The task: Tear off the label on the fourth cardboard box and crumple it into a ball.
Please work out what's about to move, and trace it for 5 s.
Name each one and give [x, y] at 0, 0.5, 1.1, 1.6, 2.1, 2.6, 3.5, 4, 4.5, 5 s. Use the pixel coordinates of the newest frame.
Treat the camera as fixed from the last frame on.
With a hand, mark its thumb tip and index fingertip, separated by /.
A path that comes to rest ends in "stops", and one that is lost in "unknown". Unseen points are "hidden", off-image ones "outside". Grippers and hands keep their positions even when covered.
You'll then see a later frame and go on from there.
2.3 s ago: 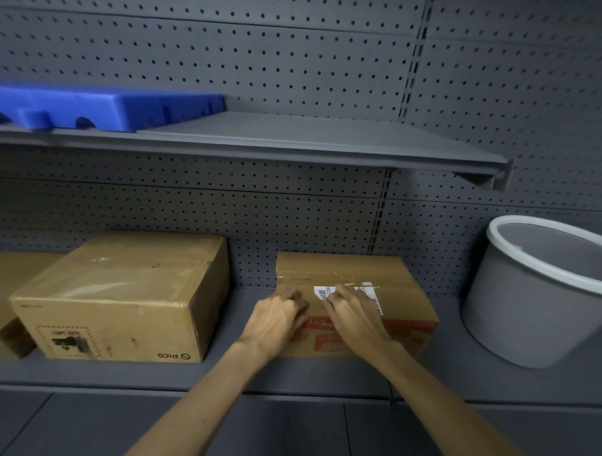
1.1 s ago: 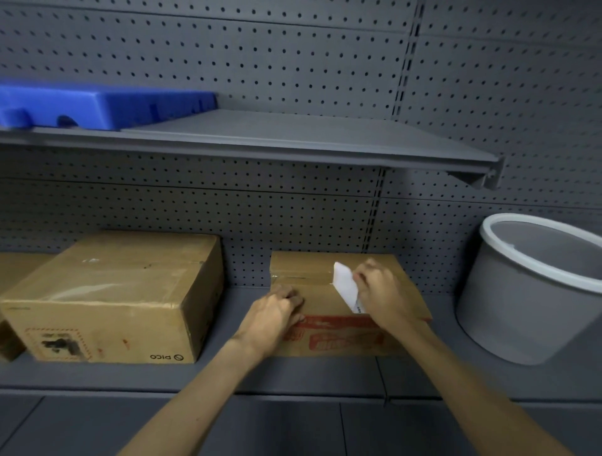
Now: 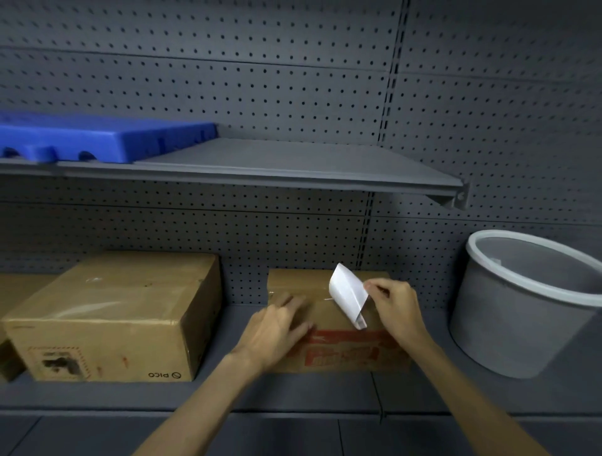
white paper shipping label: [348, 294] [316, 300] [310, 313] [326, 298] [327, 316] [305, 304] [323, 304] [332, 315] [309, 309] [317, 302]
left hand: [313, 320]/[307, 293] [321, 313]/[314, 275] [320, 318]/[305, 320] [326, 329]/[323, 281] [333, 326]/[323, 283] [306, 307]/[301, 318] [333, 320]/[319, 276] [334, 326]/[335, 289] [309, 310]/[310, 319] [317, 302]/[326, 308]
right hand: [369, 285]/[365, 288] [329, 293]/[328, 310] [310, 308]/[317, 303] [338, 293]/[342, 294] [335, 309]/[331, 311] [336, 307]/[341, 291] [334, 293]/[328, 296] [343, 299]/[335, 303] [334, 308]/[343, 278] [321, 307]/[320, 303]

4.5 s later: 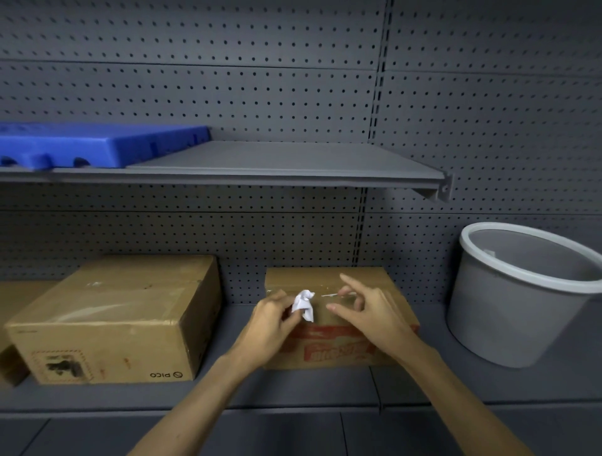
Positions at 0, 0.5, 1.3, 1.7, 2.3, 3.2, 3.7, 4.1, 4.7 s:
white paper shipping label: [304, 305] [311, 298] [318, 308] [317, 306] [288, 298] [285, 301] [283, 301] stops
left hand: [304, 306]/[305, 314] [311, 298]/[321, 303] [321, 319]/[325, 287] [318, 310]/[316, 305] [293, 300]/[292, 311] [298, 303]/[286, 315] [289, 300]/[289, 305] [282, 302]/[284, 303] [282, 303]/[277, 288]
right hand: [329, 303]/[337, 273] [316, 302]/[314, 299] [321, 306]/[321, 320] [317, 300]/[328, 325] [351, 296]/[350, 304] [353, 288]/[356, 294] [350, 287]/[351, 292] [359, 289]/[359, 296] [354, 289]/[354, 292]

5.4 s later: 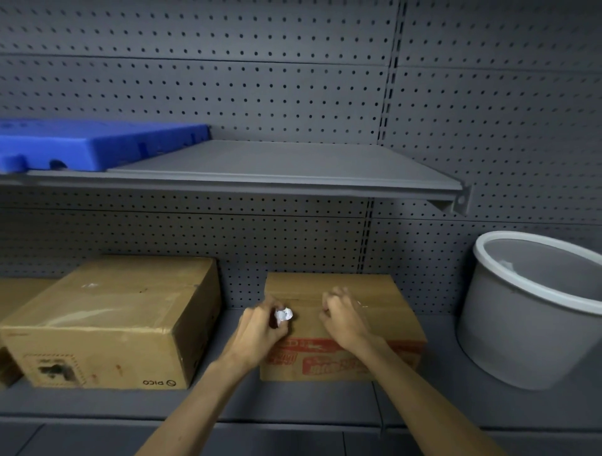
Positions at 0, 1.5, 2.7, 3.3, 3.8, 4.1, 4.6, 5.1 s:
left hand: [286, 319]/[284, 311] [283, 303]/[283, 314] [283, 308]/[285, 294] [288, 312]/[283, 309] [287, 314]/[284, 316] [286, 315]/[291, 311] stops
right hand: [324, 306]/[326, 304] [304, 313]/[309, 294] [333, 304]/[335, 302] [352, 297]/[353, 301] [358, 299]/[362, 303] [331, 305]/[334, 308] [342, 304]/[345, 306] [359, 299]/[359, 299]

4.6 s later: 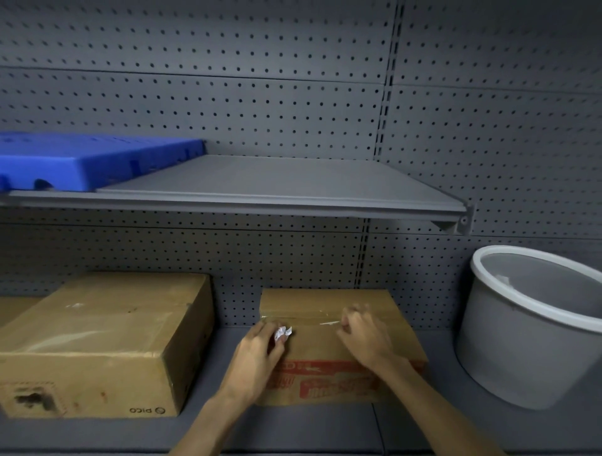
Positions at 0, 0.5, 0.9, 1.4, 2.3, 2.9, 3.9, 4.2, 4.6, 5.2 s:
right hand: [341, 323]/[344, 325] [358, 317]/[358, 317] [347, 323]/[348, 323] [357, 323]/[357, 326] [358, 318]/[358, 322] [342, 316]/[345, 319] [324, 339]/[324, 337] [329, 339]/[331, 341] [332, 340]/[333, 341] [334, 343]/[334, 345]

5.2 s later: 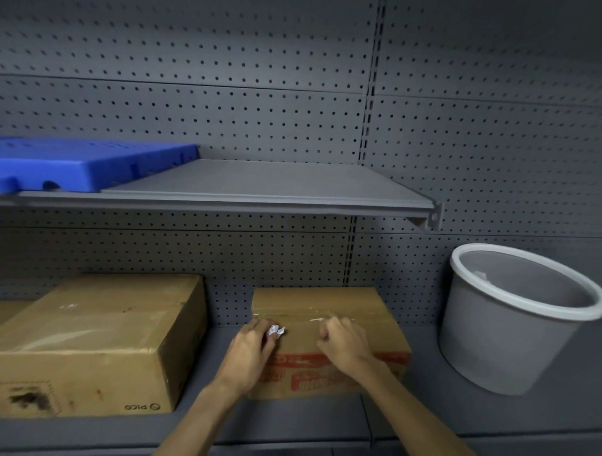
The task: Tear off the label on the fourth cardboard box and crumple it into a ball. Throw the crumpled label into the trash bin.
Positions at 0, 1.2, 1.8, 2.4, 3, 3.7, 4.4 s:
white paper shipping label: [276, 331] [278, 331] [285, 318] [371, 301] [488, 260] [533, 250] hidden
left hand: [276, 330]/[278, 328] [275, 327]/[278, 326] [297, 317]/[288, 316] [371, 287]/[370, 276] [501, 263]/[500, 245] [516, 245]/[517, 258] [534, 247]/[523, 263]
right hand: [323, 336]/[324, 338] [337, 319]/[340, 314] [340, 313]/[340, 321] [442, 295]/[440, 300] [576, 268]/[569, 276] [594, 251]/[585, 257] [590, 252]/[580, 258]

